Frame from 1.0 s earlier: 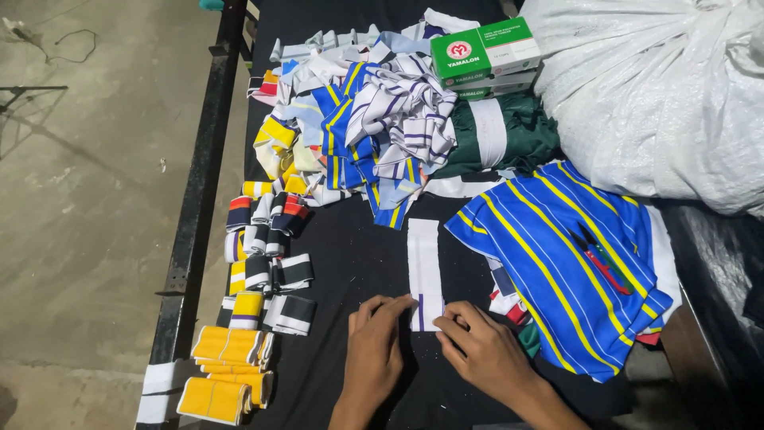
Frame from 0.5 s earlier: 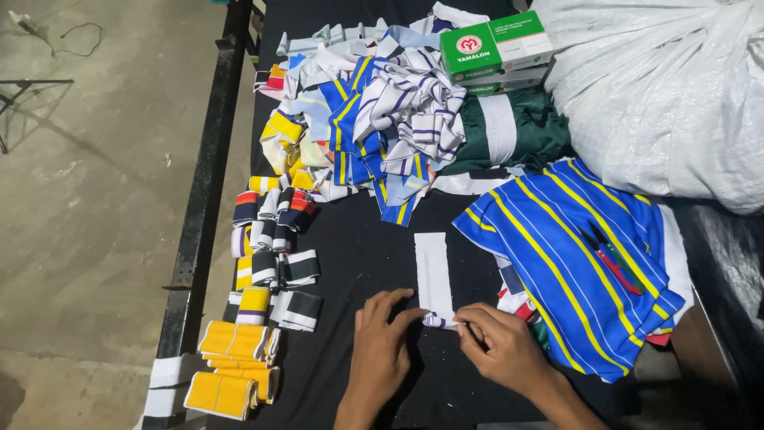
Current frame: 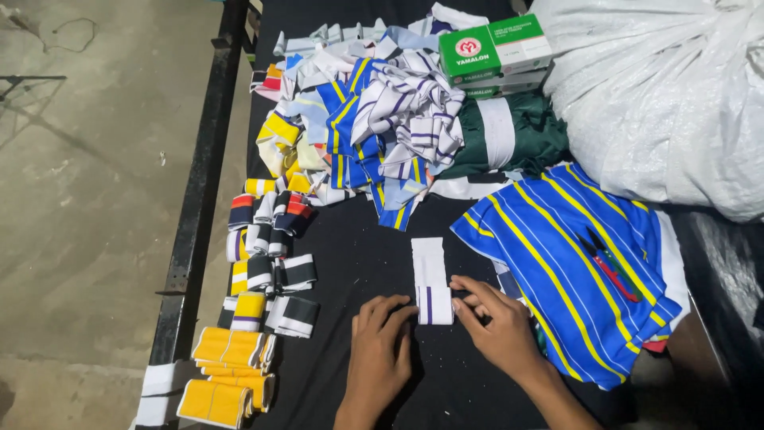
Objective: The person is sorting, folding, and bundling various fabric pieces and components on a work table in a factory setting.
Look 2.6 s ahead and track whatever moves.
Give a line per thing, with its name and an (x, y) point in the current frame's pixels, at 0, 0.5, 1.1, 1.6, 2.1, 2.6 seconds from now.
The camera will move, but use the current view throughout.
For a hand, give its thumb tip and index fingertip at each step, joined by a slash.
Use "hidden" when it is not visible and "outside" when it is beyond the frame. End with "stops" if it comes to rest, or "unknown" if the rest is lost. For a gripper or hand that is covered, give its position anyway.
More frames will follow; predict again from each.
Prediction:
right hand: (456, 307)/(454, 281) (460, 310)/(454, 283) (449, 329)/(442, 311) (449, 331)/(443, 325) (449, 308)/(443, 296) (458, 310)/(448, 285)

